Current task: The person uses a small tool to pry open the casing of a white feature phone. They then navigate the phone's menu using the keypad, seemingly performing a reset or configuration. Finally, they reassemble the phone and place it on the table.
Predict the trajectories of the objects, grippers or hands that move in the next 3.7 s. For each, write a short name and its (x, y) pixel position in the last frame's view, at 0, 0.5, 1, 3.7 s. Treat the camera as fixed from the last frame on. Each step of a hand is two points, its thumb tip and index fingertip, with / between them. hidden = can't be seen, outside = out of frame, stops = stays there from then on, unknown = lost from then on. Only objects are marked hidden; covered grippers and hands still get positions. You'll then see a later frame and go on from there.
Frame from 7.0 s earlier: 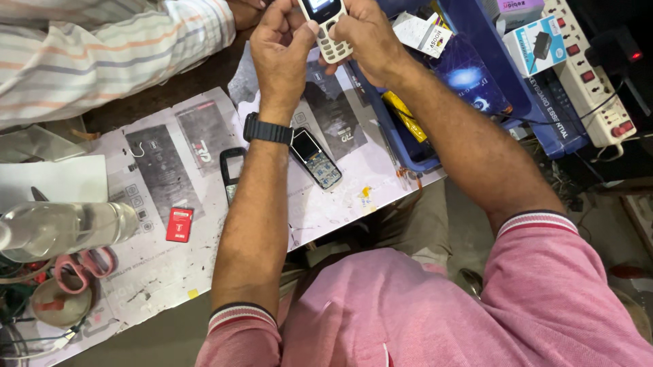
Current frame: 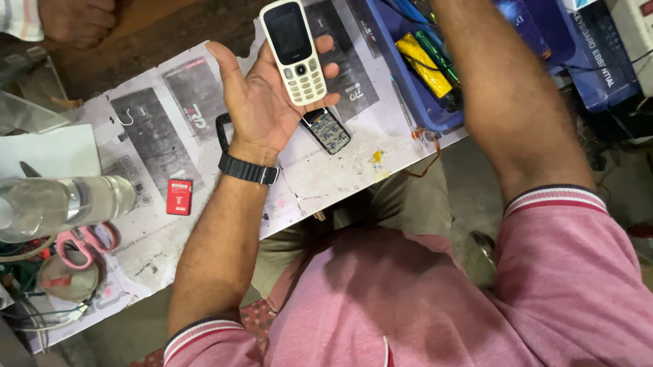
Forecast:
white feature phone: (294, 53) (293, 60) (323, 61) (305, 114)
left hand: (205, 51)/(297, 22) (188, 47)/(298, 21) (280, 61)/(290, 46) (291, 135)/(239, 56)

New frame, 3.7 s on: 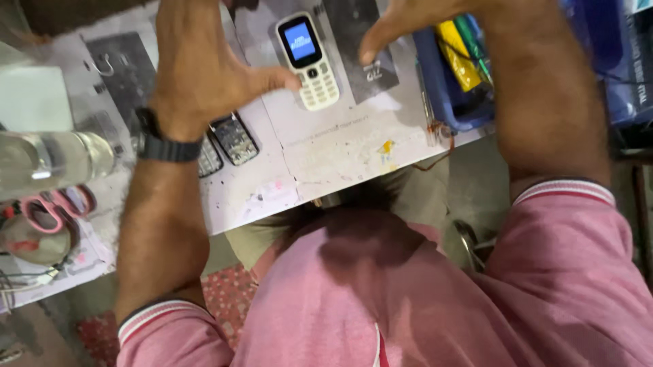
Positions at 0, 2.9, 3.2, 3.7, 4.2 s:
left hand: (291, 90)/outside (262, 79)/(279, 62) (258, 83)/(279, 56) (266, 90)/(288, 64) (259, 73)/(275, 43)
right hand: (373, 52)/(381, 29) (346, 32)/(331, 45) (336, 30)/(322, 38) (342, 36)/(324, 46) unknown

